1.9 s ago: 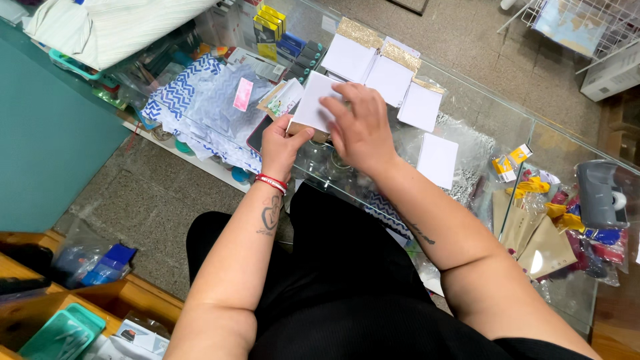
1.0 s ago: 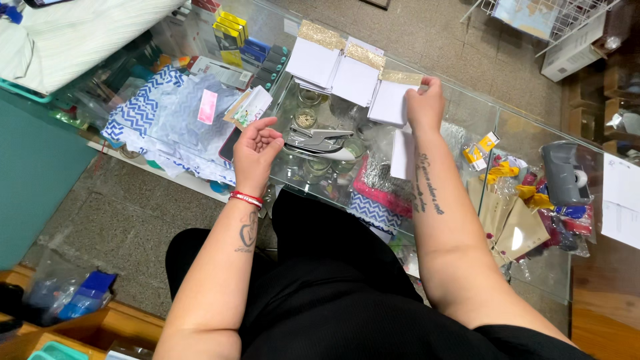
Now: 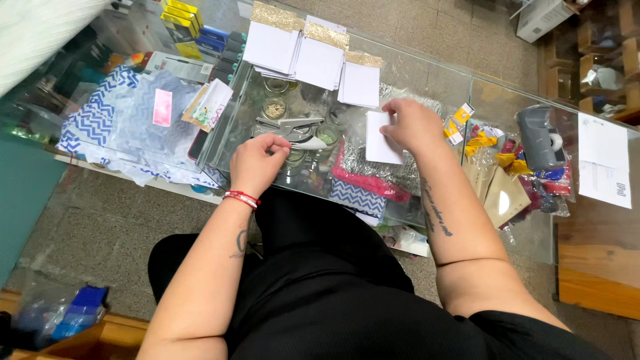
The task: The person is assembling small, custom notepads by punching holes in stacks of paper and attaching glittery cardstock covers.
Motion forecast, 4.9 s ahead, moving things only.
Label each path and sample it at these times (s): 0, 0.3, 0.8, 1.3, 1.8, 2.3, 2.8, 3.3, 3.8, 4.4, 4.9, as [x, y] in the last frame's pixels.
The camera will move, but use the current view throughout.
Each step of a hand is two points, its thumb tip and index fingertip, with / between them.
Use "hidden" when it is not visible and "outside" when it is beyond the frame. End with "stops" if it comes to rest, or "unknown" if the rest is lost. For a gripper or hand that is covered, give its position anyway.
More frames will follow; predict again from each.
small stack of white paper sheets: [382, 138] [383, 139] [364, 133] [257, 137] [250, 137] [249, 137] [250, 144] [250, 146] [253, 149] [255, 143] [252, 131]
green floral cardstock cover strip: [212, 103] [212, 103] [212, 103] [212, 103] [212, 103] [215, 100] [241, 109] [237, 115] [244, 126] [235, 126] [224, 117]
left hand: [286, 151]/[288, 148] [285, 147]/[290, 137] [288, 152]/[291, 139] [253, 141]/[254, 133] [213, 140]/[216, 122] [207, 118]/[200, 104] [226, 116]/[227, 103] [221, 118]/[224, 107] [235, 132]/[237, 118] [242, 130]/[242, 129] [231, 121]/[236, 118]
right hand: [384, 131]/[385, 115] [383, 133]/[384, 115] [372, 123]/[369, 114] [273, 137]/[266, 119] [267, 138]/[261, 131] [267, 137]/[261, 128] [266, 139]/[259, 130] [266, 141]/[258, 131] [266, 144]/[256, 129] [266, 141]/[263, 124] [269, 132]/[264, 124]

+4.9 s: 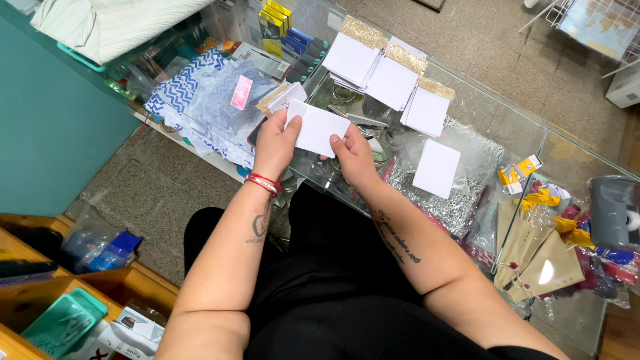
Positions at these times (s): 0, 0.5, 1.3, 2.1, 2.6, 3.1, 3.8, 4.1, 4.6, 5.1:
small stack of white paper sheets: [321, 130] [321, 131] [321, 132] [342, 120] [312, 97] [292, 87] [290, 86] [290, 87] [288, 88] [294, 90]
green floral cardstock cover strip: [295, 112] [294, 112] [294, 115] [311, 125] [330, 123] [314, 109] [313, 108] [313, 108] [312, 107] [319, 110]
chrome and black plier stapler: [365, 124] [365, 124] [365, 124] [365, 124] [350, 130] [333, 129] [325, 133] stops
left hand: [300, 116]/[304, 115] [296, 114]/[301, 116] [299, 119]/[302, 121] [321, 124]/[321, 130] [316, 128]/[314, 123] [305, 118]/[302, 114] [304, 116]/[301, 113] [304, 118]/[302, 115] [303, 120]/[301, 117] [308, 123]/[305, 119]
right hand: [332, 135]/[329, 127] [334, 135]/[329, 127] [335, 136]/[330, 130] [321, 140]/[321, 144] [345, 122]/[348, 122] [333, 140]/[355, 118] [326, 143]/[335, 130] [323, 141]/[337, 132] [329, 144]/[346, 141] [333, 147]/[348, 145]

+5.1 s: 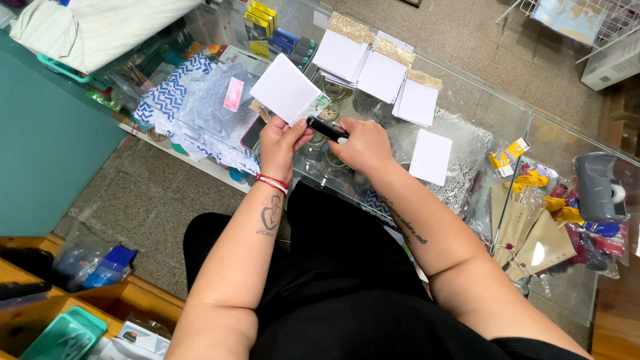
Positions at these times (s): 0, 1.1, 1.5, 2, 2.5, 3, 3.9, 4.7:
small stack of white paper sheets: [288, 89] [306, 95] [317, 107] [334, 139] [338, 149] [375, 100] [417, 96] [421, 97]
green floral cardstock cover strip: [314, 107] [319, 121] [318, 136] [320, 160] [314, 162] [359, 79] [425, 76] [425, 76]
chrome and black plier stapler: [329, 130] [327, 143] [333, 148] [350, 122] stops
left hand: [304, 120]/[301, 117] [310, 124]/[306, 119] [309, 132]/[307, 128] [312, 149]/[317, 144] [311, 148]/[325, 133] [313, 133]/[322, 121] [319, 140]/[325, 134] [337, 160]/[346, 150]
right hand: [330, 143]/[344, 140] [322, 160]/[341, 133] [327, 150]/[337, 118] [339, 124]/[335, 112] [349, 134]/[347, 122] [393, 102]/[392, 96] [418, 113]/[426, 101] [428, 153]/[433, 133]

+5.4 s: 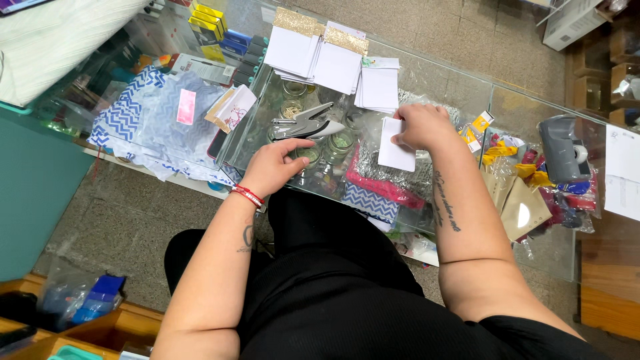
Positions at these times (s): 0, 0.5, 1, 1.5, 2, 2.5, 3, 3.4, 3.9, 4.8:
thin bunch of white paper sheets: [397, 145] [396, 145] [397, 144] [397, 145] [397, 147] [317, 169] [309, 152] [308, 156] [295, 159] [273, 142]
thin bunch of white paper sheets: hidden hidden hidden hidden hidden [401, 146] [395, 146] [393, 150] [323, 169] [284, 142]
left hand: [305, 162]/[312, 145] [304, 161]/[311, 145] [305, 162]/[312, 146] [304, 162]/[311, 146] [305, 161]/[311, 146] [318, 164]/[329, 150] [320, 152]/[314, 148] [321, 154]/[315, 150] [313, 150]/[303, 133] [246, 144]/[249, 118]
right hand: [394, 141]/[397, 123] [394, 143]/[400, 123] [394, 142]/[400, 123] [393, 140]/[398, 120] [395, 138]/[399, 125] [317, 165]/[324, 164] [394, 158]/[405, 121] [389, 162]/[401, 133] [326, 142]/[314, 125] [295, 137]/[290, 129]

